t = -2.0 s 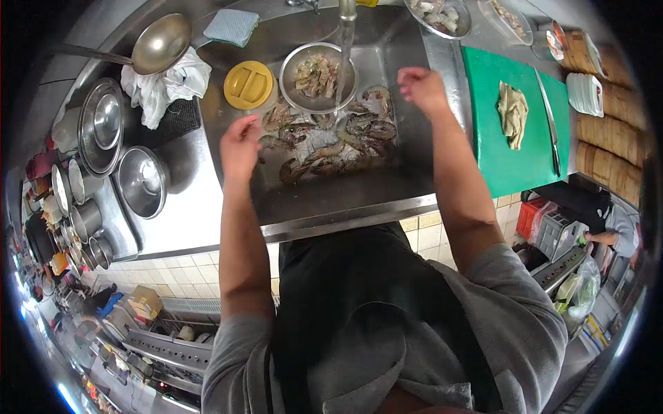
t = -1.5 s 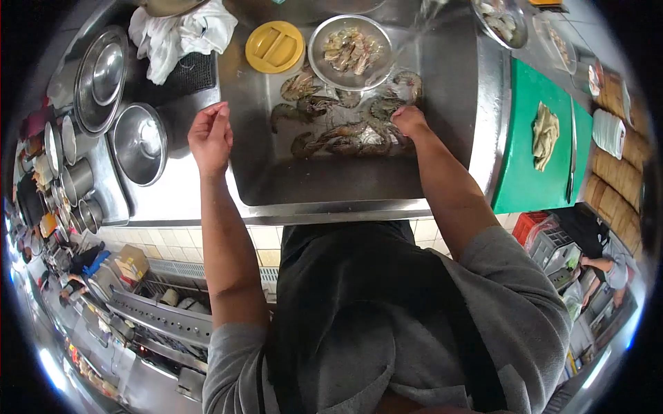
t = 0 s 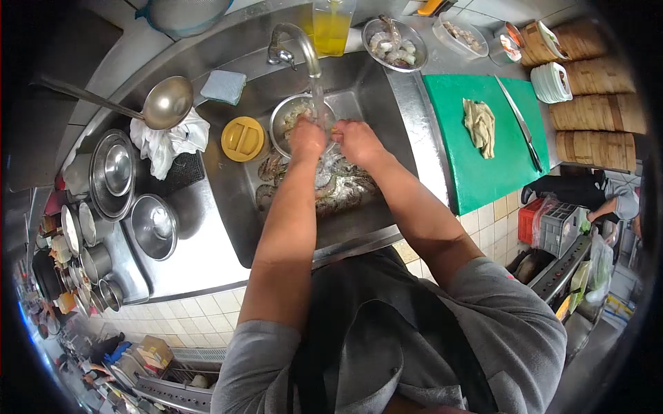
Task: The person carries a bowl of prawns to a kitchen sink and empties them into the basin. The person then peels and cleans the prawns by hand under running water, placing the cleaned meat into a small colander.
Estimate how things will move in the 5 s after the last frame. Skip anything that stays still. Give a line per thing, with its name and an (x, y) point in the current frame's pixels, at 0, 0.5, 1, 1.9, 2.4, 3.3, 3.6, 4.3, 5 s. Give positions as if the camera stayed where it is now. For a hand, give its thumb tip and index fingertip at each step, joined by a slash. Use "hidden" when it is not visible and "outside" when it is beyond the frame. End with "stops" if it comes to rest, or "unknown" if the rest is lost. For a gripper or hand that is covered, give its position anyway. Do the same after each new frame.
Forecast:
raw grey prawn: (319, 126) (281, 138) (253, 164) (276, 132) (311, 124) (294, 151) (298, 149) (306, 154) (318, 152)
left hand: (319, 119)/(308, 119) (295, 129)/(289, 135) (264, 154)/(260, 156) (287, 126)/(283, 130) (315, 123)/(313, 116) (288, 144)/(287, 139) (298, 154)/(295, 150) (306, 155)/(303, 149) (317, 156)/(312, 153)
right hand: (337, 139)/(338, 132) (335, 155)/(349, 149) (307, 317)/(311, 308) (292, 188)/(307, 177) (330, 117)/(327, 118) (304, 142)/(300, 145) (302, 137)/(296, 139) (310, 140)/(311, 146) (317, 139)/(326, 142)

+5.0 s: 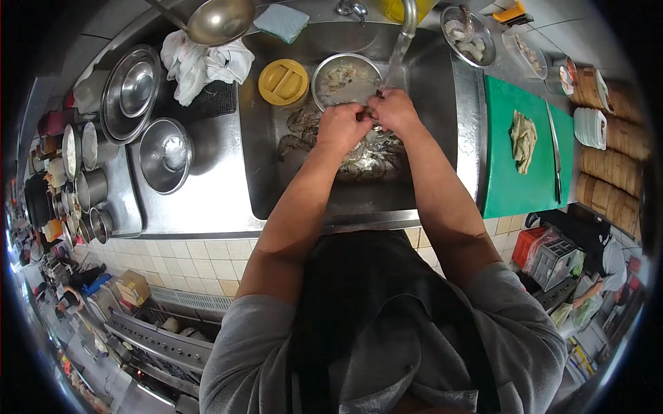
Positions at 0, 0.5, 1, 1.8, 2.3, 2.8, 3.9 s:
left hand: (367, 118)/(362, 113) (365, 122)/(363, 118) (354, 112)/(366, 116) (360, 126)/(369, 117) (372, 117)/(362, 109) (375, 74)/(373, 67) (236, 125)/(234, 127)
right hand: (371, 101)/(377, 107) (372, 110)/(379, 117) (378, 107)/(371, 103) (378, 115)/(372, 110) (382, 114)/(381, 110) (486, 48)/(486, 41) (357, 24)/(357, 25)

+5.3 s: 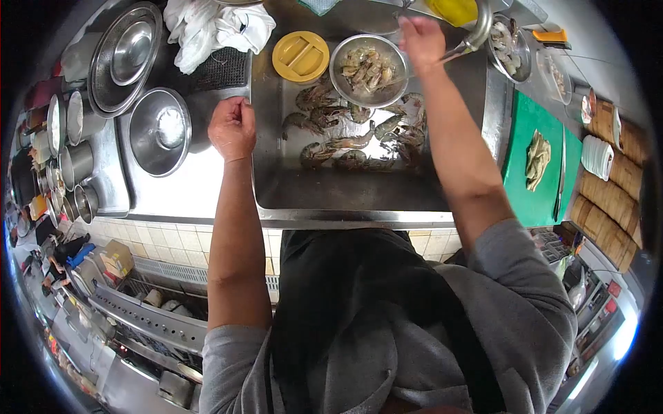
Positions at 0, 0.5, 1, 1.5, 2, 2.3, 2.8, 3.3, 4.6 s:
raw grey prawn: (353, 141) (351, 138) (367, 123) (430, 84) (439, 89) (423, 85) (441, 70) (429, 89) (409, 95)
left hand: (245, 99)/(243, 101) (246, 102)/(243, 102) (251, 99)/(250, 98) (409, 73)/(403, 59) (417, 60)/(408, 52) (394, 50)/(374, 42) (417, 49)/(415, 55) (401, 73)/(397, 79) (390, 86)/(390, 86)
right hand: (399, 23)/(402, 26) (358, 137)/(355, 132) (368, 142)/(362, 135) (418, 110)/(417, 93) (424, 73)/(422, 68) (413, 74)/(412, 68) (426, 59)/(418, 57) (420, 79)/(422, 85) (407, 70)/(401, 74)

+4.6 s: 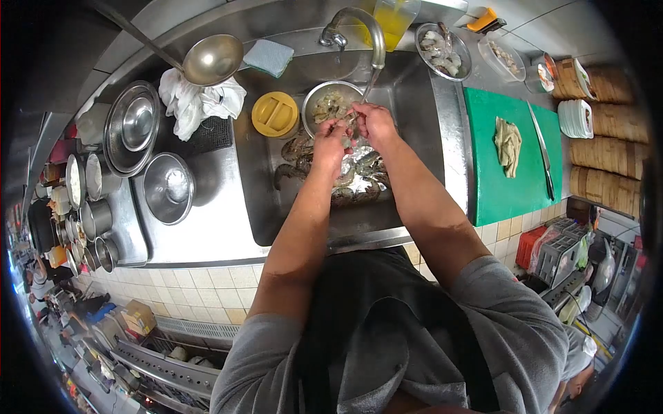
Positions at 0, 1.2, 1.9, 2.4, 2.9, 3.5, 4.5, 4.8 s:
raw grey prawn: (350, 124) (376, 122) (361, 125) (359, 129) (354, 100) (360, 102) hidden hidden
left hand: (343, 122)/(343, 123) (365, 108)/(362, 109) (358, 114)/(362, 117) (346, 123)/(352, 118) (345, 111)/(341, 104) (351, 112)/(343, 101) (243, 153)/(243, 152) (235, 153)/(234, 153)
right hand: (356, 105)/(352, 109) (375, 97)/(377, 103) (357, 116)/(355, 112) (353, 120)/(350, 116) (372, 93)/(365, 85) (364, 93)/(368, 93) (379, 84)/(376, 88) (320, 130)/(320, 131)

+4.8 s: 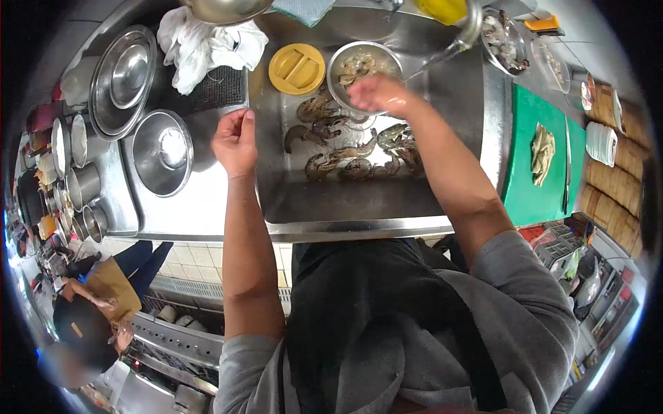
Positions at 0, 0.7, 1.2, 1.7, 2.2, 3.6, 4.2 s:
raw grey prawn: hidden hidden (319, 147) (393, 85) (416, 70) (411, 100) (400, 80)
left hand: (249, 112)/(247, 112) (253, 117)/(251, 115) (253, 117)/(250, 114) (406, 93)/(402, 71) (424, 61)/(416, 60) (401, 91)/(404, 91) (398, 78)/(395, 76)
right hand: (354, 95)/(352, 95) (319, 120)/(318, 114) (329, 152)/(331, 145) (409, 107)/(406, 100) (415, 79)/(418, 70) (425, 90)/(419, 95) (414, 72)/(401, 77)

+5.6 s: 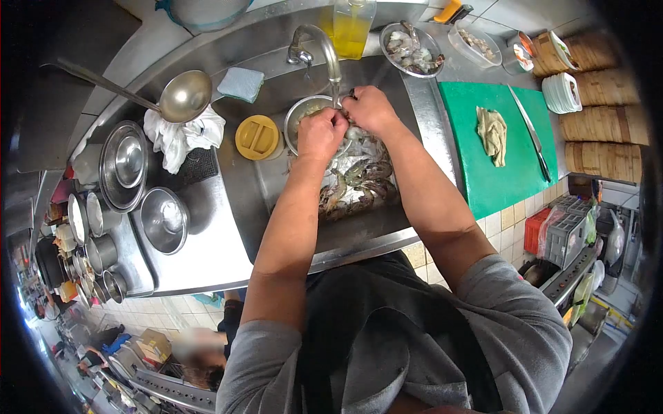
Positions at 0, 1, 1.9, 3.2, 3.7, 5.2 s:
raw grey prawn: (349, 124) (331, 127) (334, 121) (292, 202) (301, 194) (309, 190)
left hand: (342, 116)/(335, 115) (326, 122)/(331, 126) (342, 125)/(335, 118) (293, 198)/(295, 201) (305, 191)/(308, 192) (308, 183)/(307, 174)
right hand: (346, 101)/(354, 105) (330, 120)/(328, 116) (340, 119)/(340, 116) (417, 42)/(420, 32) (418, 40)/(420, 29) (382, 89)/(382, 89)

